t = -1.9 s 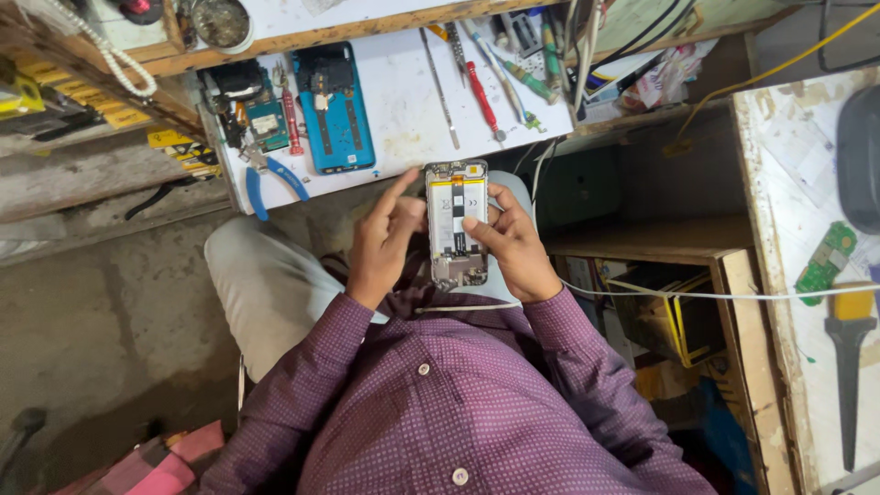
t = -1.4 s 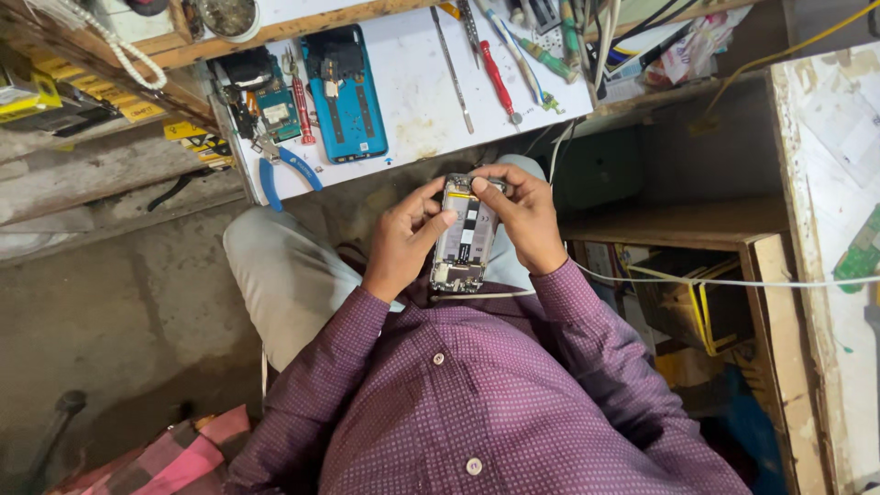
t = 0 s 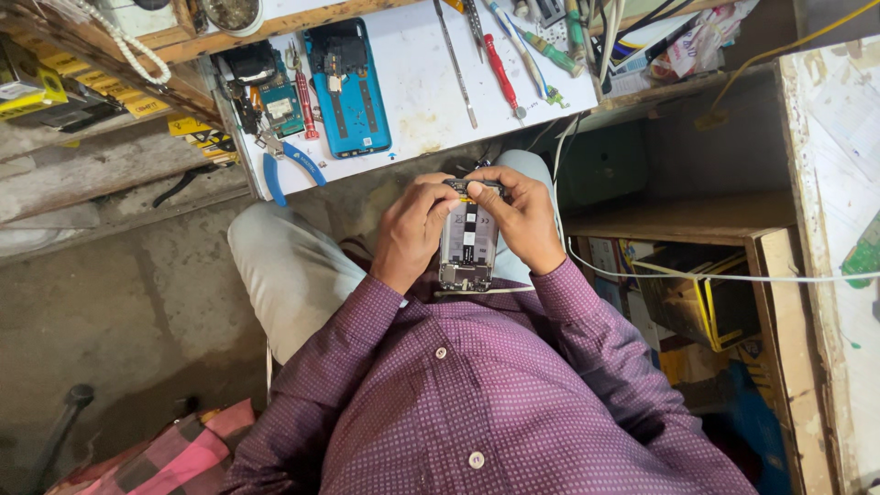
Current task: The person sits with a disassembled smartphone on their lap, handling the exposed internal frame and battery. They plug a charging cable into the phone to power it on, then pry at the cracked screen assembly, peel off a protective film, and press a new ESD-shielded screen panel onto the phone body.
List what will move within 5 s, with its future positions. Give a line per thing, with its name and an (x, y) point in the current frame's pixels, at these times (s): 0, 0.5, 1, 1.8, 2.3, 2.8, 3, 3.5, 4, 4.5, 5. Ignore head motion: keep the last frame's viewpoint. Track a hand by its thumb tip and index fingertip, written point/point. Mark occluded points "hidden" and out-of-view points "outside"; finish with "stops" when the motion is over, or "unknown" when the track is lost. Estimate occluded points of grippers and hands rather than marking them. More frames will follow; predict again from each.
disassembled smartphone with cracked screen: (469, 237) (469, 237) (461, 224) (466, 229) (450, 175) (448, 181) (444, 184) (460, 208) (455, 209) stops
left hand: (452, 201)/(449, 192) (455, 210)/(457, 195) (455, 217)/(444, 186) (436, 209)/(444, 178) (434, 177)/(415, 130) (434, 181)/(423, 144) (435, 180)/(428, 151) (447, 201)/(429, 154) (443, 198)/(442, 185) (444, 197)/(443, 189) (449, 201)/(442, 192)
right hand: (473, 190)/(468, 183) (473, 189)/(467, 182) (482, 190)/(480, 159) (489, 200)/(493, 157) (484, 210)/(490, 186) (473, 217)/(484, 189) (471, 218)/(482, 190) (487, 180)/(487, 169) (479, 186)/(480, 173) stops

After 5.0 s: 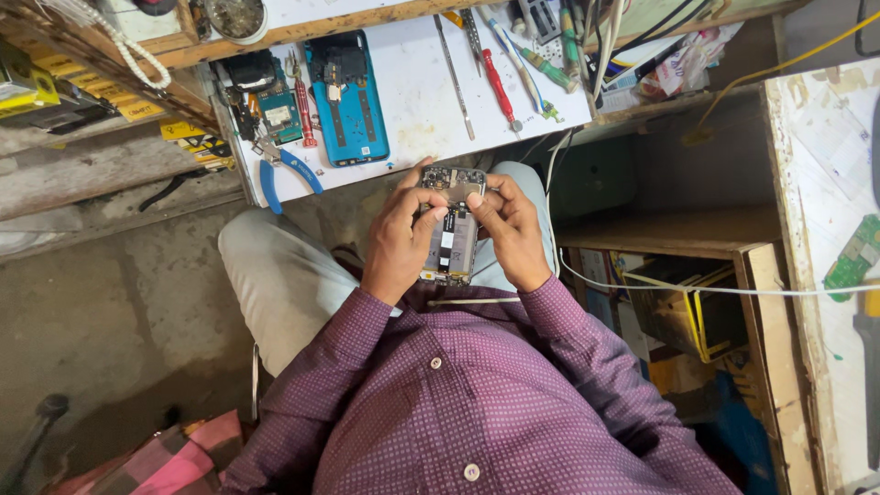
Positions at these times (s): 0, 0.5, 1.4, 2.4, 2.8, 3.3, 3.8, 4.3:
disassembled smartphone with cracked screen: (450, 226) (454, 223) (460, 186) (442, 189) (440, 195) (410, 211) (374, 238) (392, 256)
left hand: (443, 210)/(436, 202) (439, 223)/(435, 218) (441, 235)/(449, 221) (474, 235)/(434, 153) (466, 207)/(434, 144) (380, 200)/(433, 172) (335, 217)/(398, 189) (357, 236)/(418, 213)
right hand: (475, 198)/(471, 186) (480, 192)/(475, 180) (491, 155)/(489, 146) (467, 170)/(468, 161) (460, 173)/(457, 163) (475, 177)/(468, 162) (470, 189)/(472, 183) (444, 184)/(435, 156)

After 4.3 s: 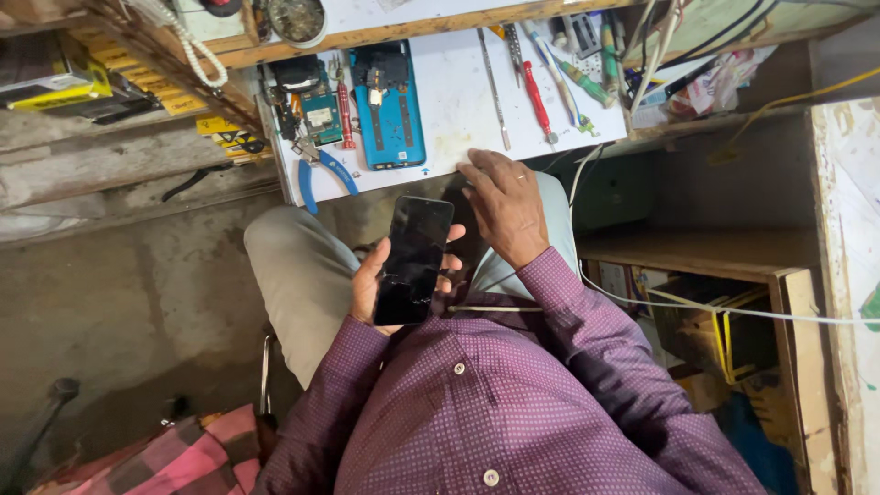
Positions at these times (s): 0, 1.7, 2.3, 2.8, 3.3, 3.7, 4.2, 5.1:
disassembled smartphone with cracked screen: (413, 260) (498, 220) (513, 226) (520, 224) (513, 234) (446, 240) (434, 222) (494, 263)
small thin metal prying blade: hidden hidden hidden hidden (478, 134) (478, 134) (494, 121) (530, 252)
left hand: (381, 238)/(440, 218) outside unknown
right hand: (468, 191)/(462, 162) (502, 222)/(501, 202) (518, 226)/(525, 192) (526, 224)/(531, 193) (521, 236)/(522, 200) (461, 233)/(464, 192) (484, 131)/(496, 118) (538, 245)/(536, 242)

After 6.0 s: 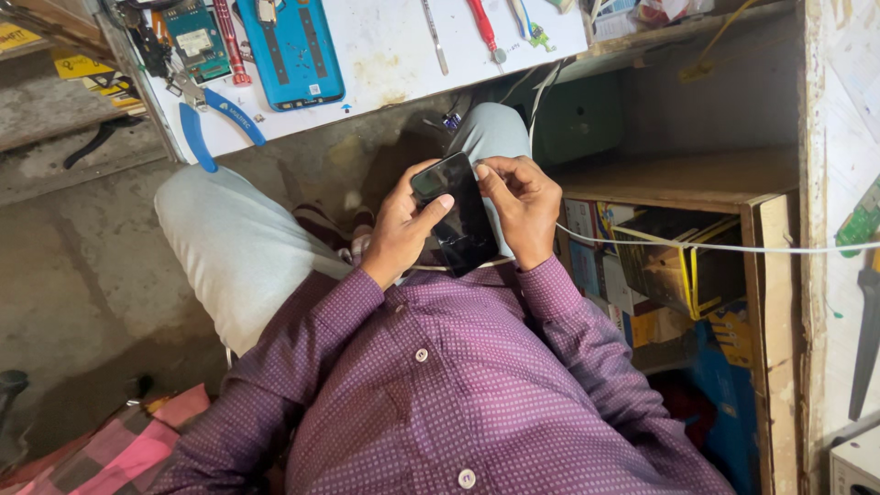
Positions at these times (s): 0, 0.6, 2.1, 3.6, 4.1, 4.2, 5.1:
disassembled smartphone with cracked screen: (455, 213) (455, 218) (451, 233) (464, 235) stops
small thin metal prying blade: (477, 168) (473, 169) (491, 260) (486, 190) (487, 189) (486, 189) (493, 216)
left hand: (449, 200)/(444, 164) (450, 204)/(445, 168) (444, 221)/(443, 188) (455, 209)/(453, 179) (458, 209)/(457, 179) (459, 210)/(458, 179) (458, 220)/(460, 191)
right hand: (481, 170)/(481, 166) (479, 177)/(482, 169) (497, 261)/(498, 258) (492, 196)/(492, 192) (491, 193)/(494, 188) (491, 193)/(495, 188) (498, 219)/(499, 218)

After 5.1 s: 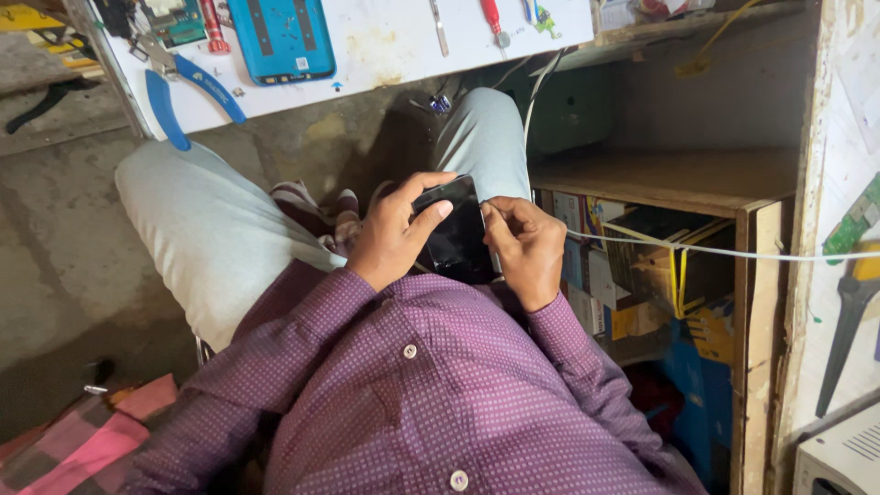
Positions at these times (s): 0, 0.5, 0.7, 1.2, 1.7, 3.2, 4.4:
small thin metal prying blade: (483, 206) (482, 225) (481, 233) (474, 232) (473, 219) (475, 216) (477, 230)
left hand: (446, 209)/(449, 178) (441, 209)/(443, 178) (439, 211)/(441, 181) (436, 207)/(438, 177) (434, 207)/(437, 175) (434, 201)/(431, 186) (437, 209)/(439, 195)
right hand: (486, 209)/(487, 207) (486, 226)/(486, 227) (487, 236)/(486, 239) (482, 234)/(479, 239) (479, 221)/(476, 226) (479, 220)/(483, 218) (483, 233)/(484, 239)

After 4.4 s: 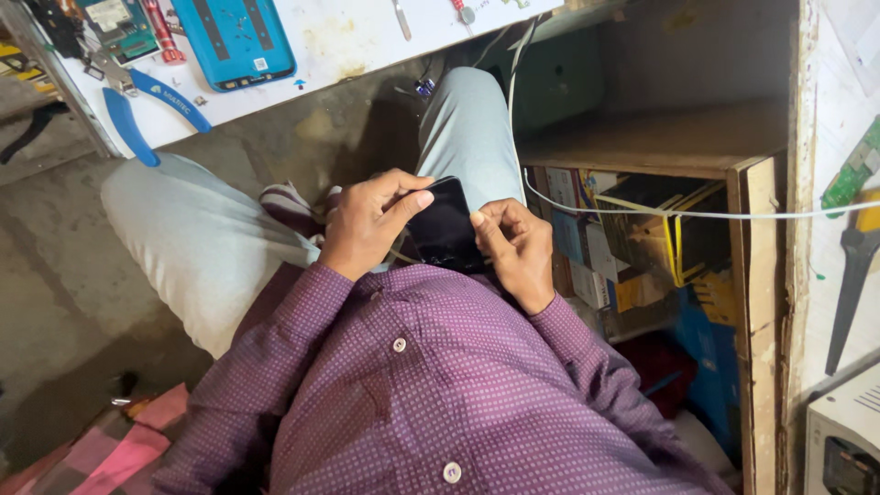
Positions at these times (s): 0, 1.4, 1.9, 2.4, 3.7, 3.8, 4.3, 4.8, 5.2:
small thin metal prying blade: (472, 214) (479, 249) (506, 254) (469, 184) (469, 172) (469, 171) (469, 172) (473, 177) (477, 199)
left hand: (428, 197)/(429, 182) (424, 200)/(421, 184) (404, 194)/(402, 181) (418, 191)/(417, 174) (426, 190)/(429, 169) stops
right hand: (478, 216)/(480, 222) (484, 251)/(487, 254) (514, 256)/(510, 253) (475, 190)/(477, 186) (473, 175)/(474, 171) (473, 176)/(475, 172) (472, 179)/(479, 172) (475, 182)/(482, 179) (481, 205)/(485, 206)

